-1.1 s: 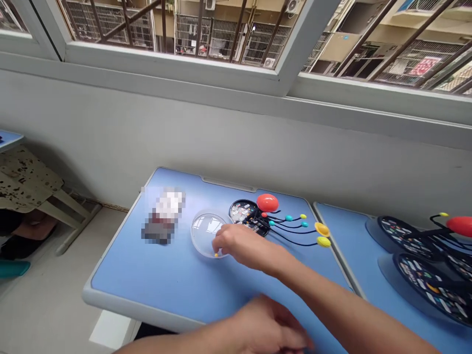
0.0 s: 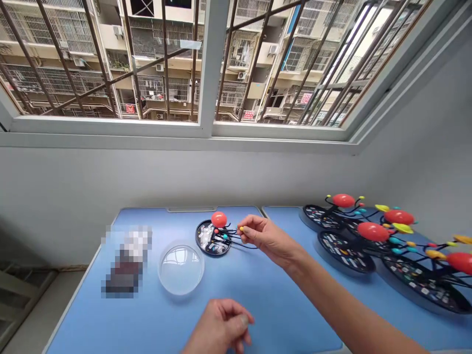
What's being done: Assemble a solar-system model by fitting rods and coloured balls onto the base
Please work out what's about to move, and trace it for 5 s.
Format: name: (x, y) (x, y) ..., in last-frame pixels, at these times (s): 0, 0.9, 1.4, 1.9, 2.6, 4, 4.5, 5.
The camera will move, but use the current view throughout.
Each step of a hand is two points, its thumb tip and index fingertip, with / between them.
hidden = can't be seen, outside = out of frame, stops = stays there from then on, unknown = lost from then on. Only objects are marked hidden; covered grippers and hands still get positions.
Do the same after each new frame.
small orange ball: (241, 229) (252, 217) (246, 212) (241, 213) (237, 219) (230, 226) hidden hidden
left hand: (253, 315)/(253, 322) (230, 232)/(230, 229) (232, 228)/(230, 229) (231, 226)/(229, 230) (230, 225)/(229, 231) (233, 230)/(231, 232) (229, 268)/(235, 259) (242, 284)/(242, 278)
right hand: (241, 230)/(242, 229) (253, 217)/(253, 214) (248, 211)/(246, 208) (242, 210)/(244, 210) (237, 218)/(239, 216) (233, 224)/(232, 234) (248, 270)/(244, 270) (243, 274)/(243, 273)

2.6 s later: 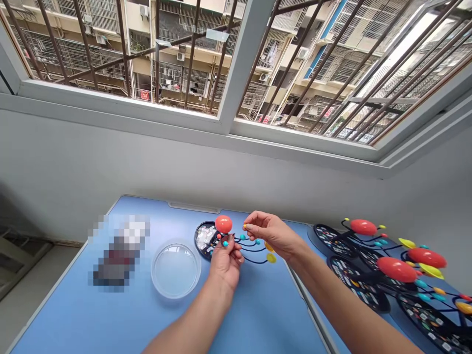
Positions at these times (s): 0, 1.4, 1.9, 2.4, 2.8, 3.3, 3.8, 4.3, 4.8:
solar-system model with black base and red sun: (216, 237) (215, 239) (215, 238) (215, 238) (225, 271) (234, 276) (224, 269) (214, 262) (222, 265)
clear round plastic dish: (176, 269) (176, 269) (176, 269) (176, 269) (176, 269) (187, 272) (205, 270) (209, 278) (216, 282)
small orange ball: (245, 227) (233, 233) hidden hidden hidden hidden hidden hidden hidden
small teal ball: (226, 244) (226, 244) (226, 244) (226, 244) (250, 279) (260, 282) (250, 273) (239, 263) (250, 267)
left hand: (234, 232)/(232, 238) (237, 238)/(233, 240) (226, 278)/(233, 269) (237, 296)/(237, 290) (217, 320)/(227, 311) (164, 307)/(172, 297) (184, 291)/(191, 277) (190, 253)/(193, 257) (194, 257)/(198, 255)
right hand: (245, 227)/(247, 224) (238, 232)/(235, 242) (250, 287)/(245, 286) (241, 288)/(241, 285) (234, 280)/(245, 285) (248, 284)/(251, 285) unknown

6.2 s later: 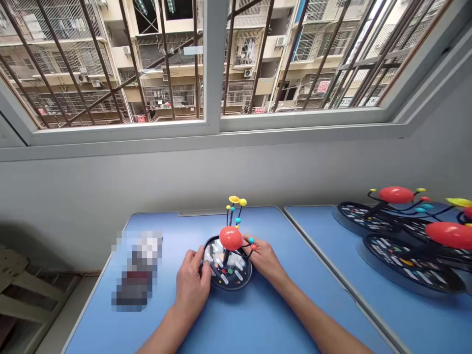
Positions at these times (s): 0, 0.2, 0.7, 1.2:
left hand: (206, 261)/(207, 246) (223, 274)/(200, 235) (240, 298)/(209, 238) (243, 304)/(209, 241)
right hand: (240, 240)/(233, 240) (247, 256)/(240, 242) (245, 257)/(235, 248) (245, 261)/(240, 251)

